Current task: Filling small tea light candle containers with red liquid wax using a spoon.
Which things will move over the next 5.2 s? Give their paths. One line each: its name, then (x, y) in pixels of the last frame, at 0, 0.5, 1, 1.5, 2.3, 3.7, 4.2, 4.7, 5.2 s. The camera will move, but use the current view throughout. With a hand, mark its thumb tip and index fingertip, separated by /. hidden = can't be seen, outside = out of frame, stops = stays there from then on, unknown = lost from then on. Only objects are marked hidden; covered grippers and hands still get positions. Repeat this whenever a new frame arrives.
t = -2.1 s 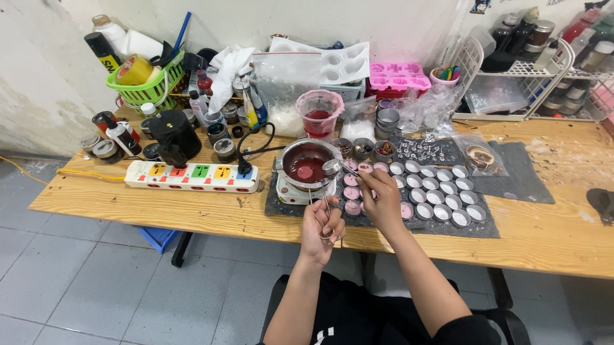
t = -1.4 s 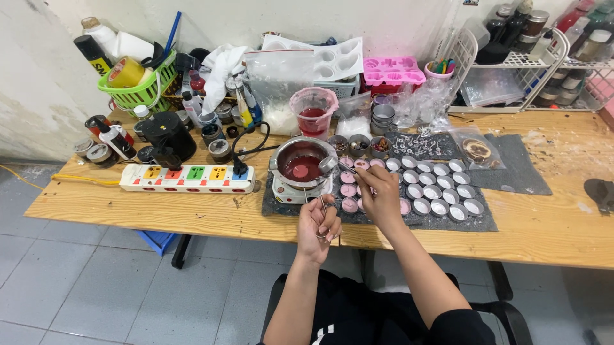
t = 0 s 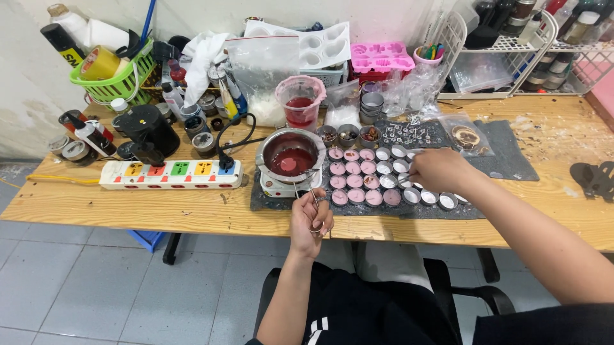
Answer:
metal spoon: (307, 172) (307, 172) (307, 172) (307, 172) (301, 148) (304, 162) (305, 162) (312, 152) (306, 148)
empty aluminium tea light cup: (405, 181) (409, 194) stops
left hand: (305, 193)/(324, 197) (311, 197)/(329, 197) (312, 196)/(330, 198) (315, 196)/(333, 200) (316, 198)/(335, 199) (312, 197)/(330, 199) (315, 196)/(333, 200) (317, 197)/(336, 200) (320, 199)/(338, 203)
right hand: (414, 181)/(414, 179) (416, 188)/(418, 185) (402, 178)/(409, 172) (321, 186)/(318, 163) (323, 153)/(317, 148) (318, 170)/(310, 163) (321, 167)/(315, 162) (336, 169)/(329, 161) (322, 166)/(316, 158)

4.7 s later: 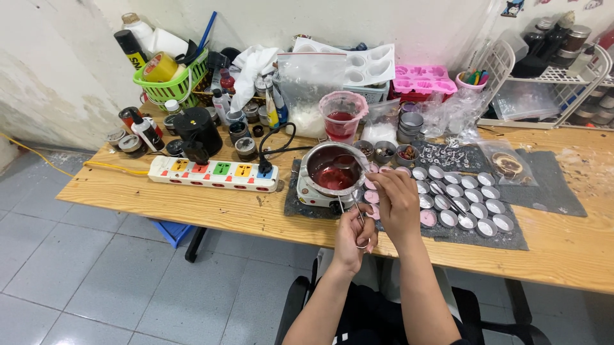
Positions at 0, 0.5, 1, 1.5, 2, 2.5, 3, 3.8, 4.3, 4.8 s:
metal spoon: (353, 165) (347, 160) (348, 166) (342, 170) (339, 172) (334, 168) (349, 174) (338, 179) (345, 170) (344, 166)
right hand: (376, 183)/(370, 175) (362, 179)/(357, 170) (366, 179)/(363, 172) (357, 184)/(354, 175) (352, 186)/(346, 178) (350, 180)/(341, 171) (360, 146)/(362, 155) (347, 169)/(345, 166) (354, 166)/(353, 165) (358, 168)/(354, 164)

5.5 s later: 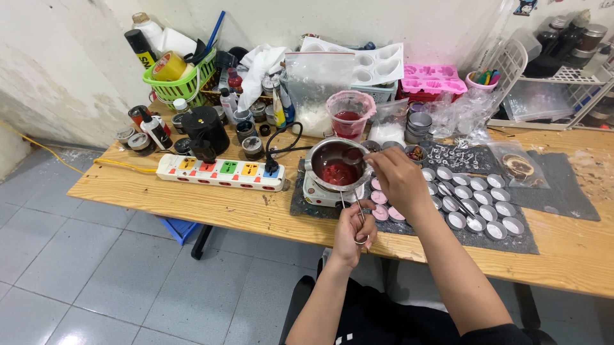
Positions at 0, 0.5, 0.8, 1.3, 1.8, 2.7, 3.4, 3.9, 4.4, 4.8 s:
metal spoon: (358, 157) (355, 169) (357, 156) (357, 172) (354, 154) (347, 151) (342, 150) (342, 152) (350, 144) (346, 150)
right hand: (371, 162)/(370, 156) (367, 161)/(361, 162) (373, 158)/(368, 152) (367, 166)/(363, 166) (370, 147)/(367, 144) (358, 159)/(355, 150) (354, 164)/(350, 154) (354, 169)/(349, 160) (367, 142)/(364, 138) (357, 158)/(355, 151)

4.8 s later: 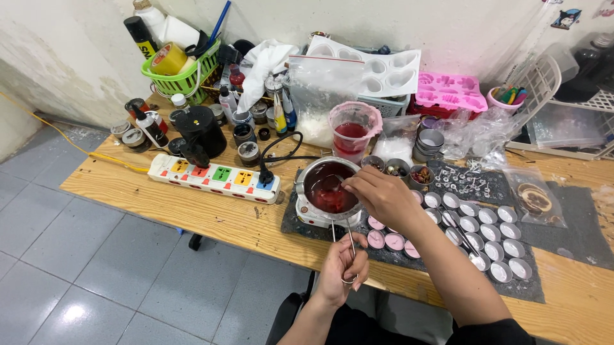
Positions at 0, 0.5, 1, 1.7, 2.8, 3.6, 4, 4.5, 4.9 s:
metal spoon: (337, 181) (335, 183) (337, 183) (346, 182) (348, 184) (348, 183) (352, 184) (351, 196) (350, 182)
right hand: (348, 191)/(347, 184) (344, 195)/(345, 187) (347, 189)/(347, 184) (359, 196)/(359, 190) (364, 208)/(356, 196) (363, 192)/(361, 185) (362, 195)/(364, 191) (364, 198)/(364, 194) (361, 199)/(357, 190)

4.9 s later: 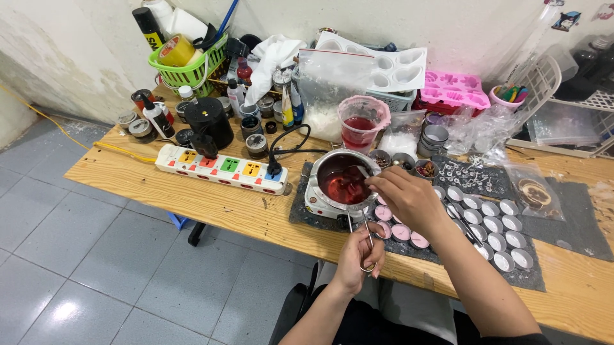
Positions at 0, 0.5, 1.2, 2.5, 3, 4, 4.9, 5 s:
metal spoon: (363, 172) (364, 175) (357, 172) (360, 190) (366, 175) (356, 187) (365, 195) (364, 194)
right hand: (373, 189)/(370, 180) (376, 187)/(376, 181) (373, 184)/(372, 178) (374, 192)/(371, 187) (385, 181)/(383, 176) (384, 183)/(376, 182) (400, 193)/(391, 193) (406, 187)/(396, 188)

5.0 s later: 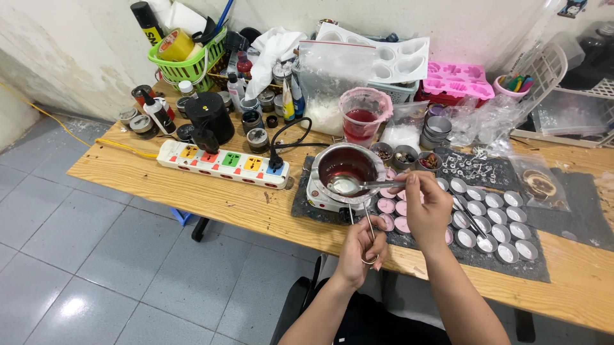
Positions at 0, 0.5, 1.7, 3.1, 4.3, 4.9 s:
metal spoon: (367, 186) (371, 183) (436, 184) (525, 176) (382, 187) (385, 183)
left hand: (362, 220)/(384, 230) (358, 218)/(381, 229) (358, 216)/(379, 228) (362, 218)/(380, 217) (363, 222)/(385, 228) (359, 215)/(379, 221)
right hand: (410, 177)/(399, 179) (414, 177)/(403, 179) (491, 185)/(471, 185) (555, 192)/(546, 186) (396, 186)/(396, 170) (465, 220)/(476, 214)

